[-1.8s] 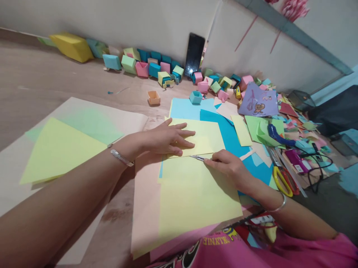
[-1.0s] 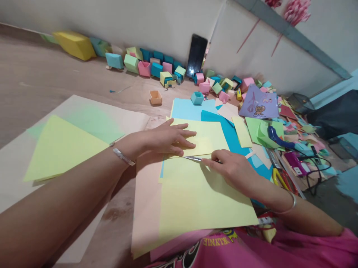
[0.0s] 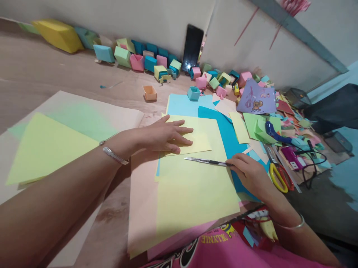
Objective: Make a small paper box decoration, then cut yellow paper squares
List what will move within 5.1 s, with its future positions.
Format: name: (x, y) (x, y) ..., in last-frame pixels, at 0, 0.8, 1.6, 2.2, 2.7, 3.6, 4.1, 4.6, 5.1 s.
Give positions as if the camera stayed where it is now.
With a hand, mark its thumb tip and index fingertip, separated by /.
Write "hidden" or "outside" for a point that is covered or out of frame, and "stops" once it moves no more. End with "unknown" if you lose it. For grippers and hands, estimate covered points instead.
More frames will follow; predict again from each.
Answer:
craft knife: (209, 162) (227, 150) (206, 164) (200, 160) (194, 162) (188, 161) (183, 160) (173, 180) (219, 124)
left hand: (180, 151)/(192, 147) (181, 151)/(194, 136) (180, 151)/(200, 133) (176, 157)/(189, 145) (176, 158)/(189, 146) (172, 161)/(189, 145) (172, 161)/(189, 145) (172, 161)/(189, 144) (177, 152)/(192, 133)
right hand: (232, 165)/(225, 165) (240, 169)/(240, 168) (225, 168)/(219, 171) (216, 165)/(205, 157) (211, 166)/(202, 163) (205, 164)/(193, 159) (195, 162)/(191, 163) (191, 168)/(201, 173) (221, 141)/(212, 134)

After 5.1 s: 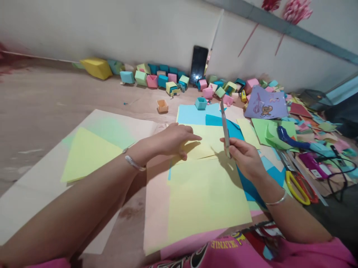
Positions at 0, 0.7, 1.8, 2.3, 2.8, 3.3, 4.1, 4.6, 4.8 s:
craft knife: (225, 130) (227, 135) (246, 144) stops
small yellow paper strip: (198, 150) (196, 154) (194, 146) (204, 145) (248, 122) (245, 124) stops
large yellow paper sheet: (205, 188) (205, 188) (205, 188) (205, 188) (205, 188) (205, 188) (207, 170) (206, 162) (209, 163)
folded yellow paper triangle: (88, 155) hidden (79, 159) stops
right hand: (229, 147)/(220, 140) (229, 149)/(224, 144) (226, 150)/(222, 143) (211, 155)/(209, 137) (259, 126)/(255, 127) (238, 194)/(229, 175) (241, 218)/(227, 201) (245, 210)/(236, 196) (242, 235)/(237, 199)

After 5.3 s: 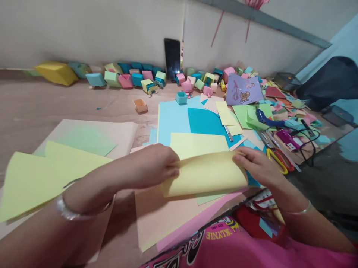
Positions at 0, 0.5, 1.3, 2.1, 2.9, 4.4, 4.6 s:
large yellow paper sheet: (204, 168) (201, 156) (188, 154) (184, 150) (184, 150) (181, 173) (181, 173)
left hand: (175, 172)/(166, 181) (174, 153)/(170, 154) (177, 141)/(173, 128) (168, 134)/(164, 136) (167, 132)/(162, 139) (182, 144)/(181, 151) (182, 145)/(181, 151)
right hand: (234, 156)/(234, 161) (223, 141)/(227, 147) (211, 129)/(206, 129) (201, 121)/(206, 126) (204, 120)/(206, 126) (197, 136)/(196, 142) (197, 136)/(197, 142)

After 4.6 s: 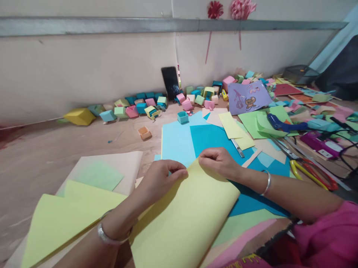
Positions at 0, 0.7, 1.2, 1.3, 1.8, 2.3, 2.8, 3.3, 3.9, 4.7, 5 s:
large yellow paper sheet: (183, 214) (184, 213) (191, 192) (193, 187) (198, 174) (199, 172) (187, 140) (179, 152) (183, 159) (182, 155) (183, 154)
left hand: (186, 172)/(187, 178) (185, 171)/(187, 177) (176, 168)/(176, 173) (174, 166)/(173, 171) (166, 167)/(166, 167) (162, 166)/(162, 167) (142, 143)/(150, 143) (153, 178)/(159, 178) (158, 190)/(164, 192) (183, 175)/(188, 179) (184, 166)/(188, 167)
right hand: (202, 159)/(202, 166) (201, 158)/(205, 166) (207, 145)/(210, 152) (208, 143)/(211, 149) (212, 138)/(214, 142) (211, 140)/(214, 143) (225, 124)/(223, 123) (213, 152)/(211, 155) (217, 161)/(217, 167) (218, 163)/(218, 169) (219, 164)/(218, 168)

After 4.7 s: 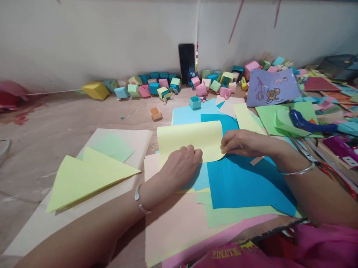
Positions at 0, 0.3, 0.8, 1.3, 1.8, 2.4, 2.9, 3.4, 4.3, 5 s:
large yellow paper sheet: (190, 140) (190, 139) (193, 143) (193, 143) (195, 143) (194, 141) (197, 142) (197, 142) (193, 144) (186, 129)
left hand: (189, 158)/(193, 163) (190, 150)/(194, 152) (196, 147)/(199, 141) (201, 151)/(198, 133) (201, 144)/(187, 127) (199, 144)/(186, 126) (201, 143)/(186, 126) (203, 144)/(202, 130) (180, 140)/(158, 125) (160, 114)/(161, 114)
right hand: (226, 153)/(224, 158) (226, 153)/(224, 158) (226, 153)/(224, 158) (226, 153)/(225, 158) (232, 150)/(228, 157) (202, 140)/(191, 125) (213, 136)/(207, 122) (215, 137)/(214, 122) (216, 139)/(213, 123) (215, 116)/(211, 98)

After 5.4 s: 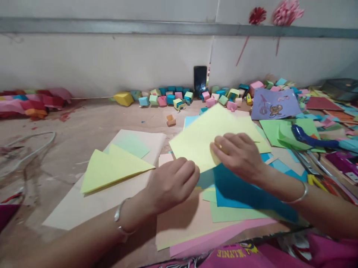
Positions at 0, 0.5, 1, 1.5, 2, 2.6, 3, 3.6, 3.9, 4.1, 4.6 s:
large yellow paper sheet: (208, 136) (207, 156) (209, 157) (207, 157) (207, 157) (208, 157) (207, 157) (208, 156) (208, 156) (209, 154) (206, 156)
left hand: (192, 173)/(195, 177) (195, 183)/(198, 184) (185, 175)/(186, 175) (176, 180)/(183, 184) (179, 174)/(181, 178) (179, 173)/(181, 178) (177, 176)/(181, 178) (177, 178)/(188, 177) (181, 173)/(188, 175) (189, 173)/(198, 175) (229, 195)/(216, 179)
right hand: (220, 151)/(212, 148) (227, 167)/(218, 171) (223, 160)/(237, 164) (217, 153)/(228, 160) (217, 152)/(228, 160) (217, 152)/(227, 160) (217, 152)/(228, 160) (217, 152)/(226, 159) (216, 152)/(225, 158) (217, 151)/(224, 155) (222, 150)/(217, 141)

